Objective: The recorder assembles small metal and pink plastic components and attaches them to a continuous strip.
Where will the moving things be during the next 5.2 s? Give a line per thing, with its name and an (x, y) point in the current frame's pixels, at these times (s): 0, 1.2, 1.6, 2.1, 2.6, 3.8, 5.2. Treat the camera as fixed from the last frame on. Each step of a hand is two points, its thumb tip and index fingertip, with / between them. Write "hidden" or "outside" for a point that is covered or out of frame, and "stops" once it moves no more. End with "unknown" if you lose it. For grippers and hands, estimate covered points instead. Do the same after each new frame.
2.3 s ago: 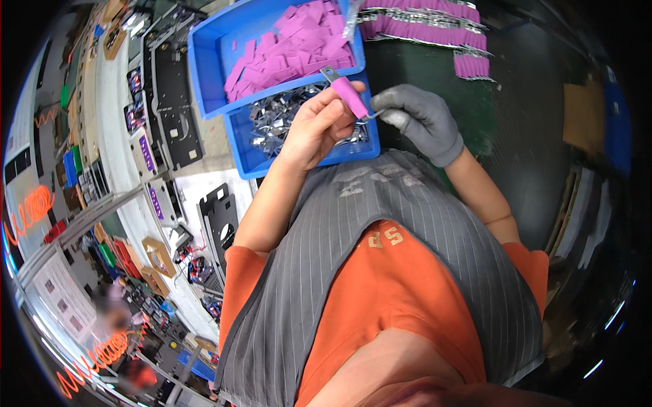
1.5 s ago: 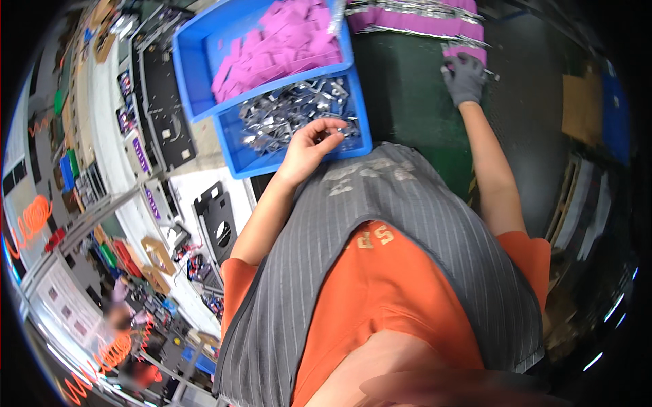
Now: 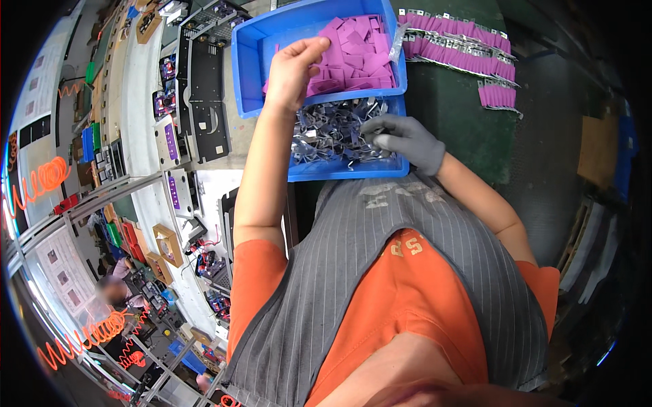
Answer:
pink plastic sleeve: (317, 49) (394, 155) (376, 135) (399, 157) (483, 97) (475, 95) hidden
bent metal bracket: (365, 135) (399, 121) (437, 154) (411, 152) (483, 101) (476, 98) hidden
pink plastic sleeve: hidden hidden hidden hidden hidden (297, 125) (469, 96)
left hand: (328, 43)/(329, 43) (390, 159)/(395, 145) (378, 141)/(377, 123) (396, 162)/(401, 149) (344, 63)/(344, 55) (301, 121)/(298, 127) (360, 155)/(360, 146)
right hand: (380, 141)/(367, 132) (424, 111)/(399, 97) (479, 143)/(461, 122) (422, 148)/(414, 136) (487, 112)/(490, 106) (372, 134)/(364, 130) (478, 114)/(479, 106)

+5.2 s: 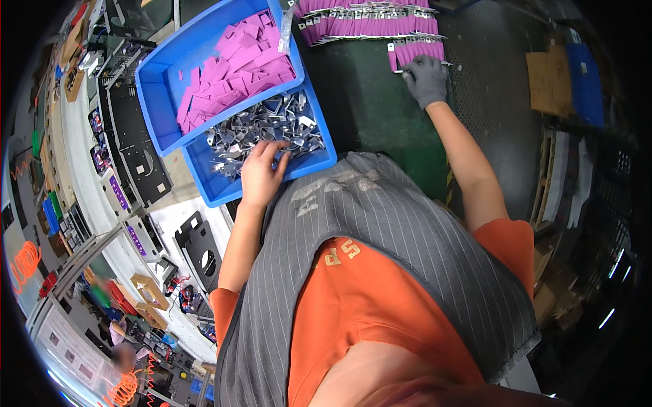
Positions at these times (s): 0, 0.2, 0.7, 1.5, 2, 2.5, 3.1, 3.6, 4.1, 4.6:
pink plastic sleeve: hidden hidden hidden hidden (263, 108) (284, 131) (318, 130) (389, 59) stops
bent metal bracket: hidden hidden hidden (292, 156) (296, 118) (314, 135) (327, 138) (390, 62) stops
pink plastic sleeve: hidden hidden hidden hidden hidden hidden hidden hidden (228, 65) (213, 141)
left hand: (289, 155)/(287, 146) (289, 153)/(287, 145) (270, 140)/(269, 134) (255, 59)/(250, 52) (272, 110)/(261, 107) (293, 140)/(291, 122) (314, 137)/(313, 121) (275, 63)/(270, 50) (229, 69)/(229, 68) (231, 141)/(223, 131)
right hand: (407, 77)/(406, 69) (401, 68)/(397, 57) (303, 140)/(296, 133) (308, 159)/(295, 153) (354, 140)/(344, 137) (372, 140)/(354, 144) (353, 135)/(345, 122) (400, 71)/(402, 63) (343, 97)/(339, 85) (288, 113)/(283, 101)

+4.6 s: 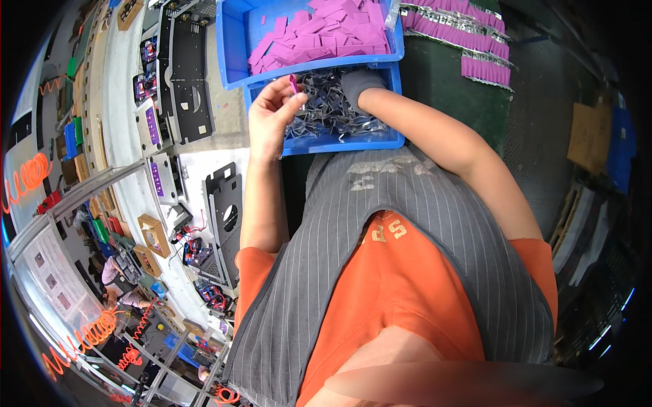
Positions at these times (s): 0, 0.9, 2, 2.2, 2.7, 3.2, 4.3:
pink plastic sleeve: (294, 85) (352, 107) (461, 67) stops
bent metal bracket: hidden (381, 63) (460, 70) stops
pink plastic sleeve: hidden hidden hidden hidden hidden (319, 21) (359, 100)
left hand: (307, 94)/(300, 82) (363, 117)/(356, 98) (335, 45)/(334, 37) (360, 37)/(351, 31) (350, 36)/(345, 32) (331, 18)/(331, 16) (376, 109)/(381, 65)
right hand: (356, 89)/(352, 78) (397, 81)/(395, 70) (467, 82)/(471, 79) (468, 82)/(474, 80) (362, 119)/(357, 108) (358, 119)/(355, 114) (404, 107)/(390, 73)

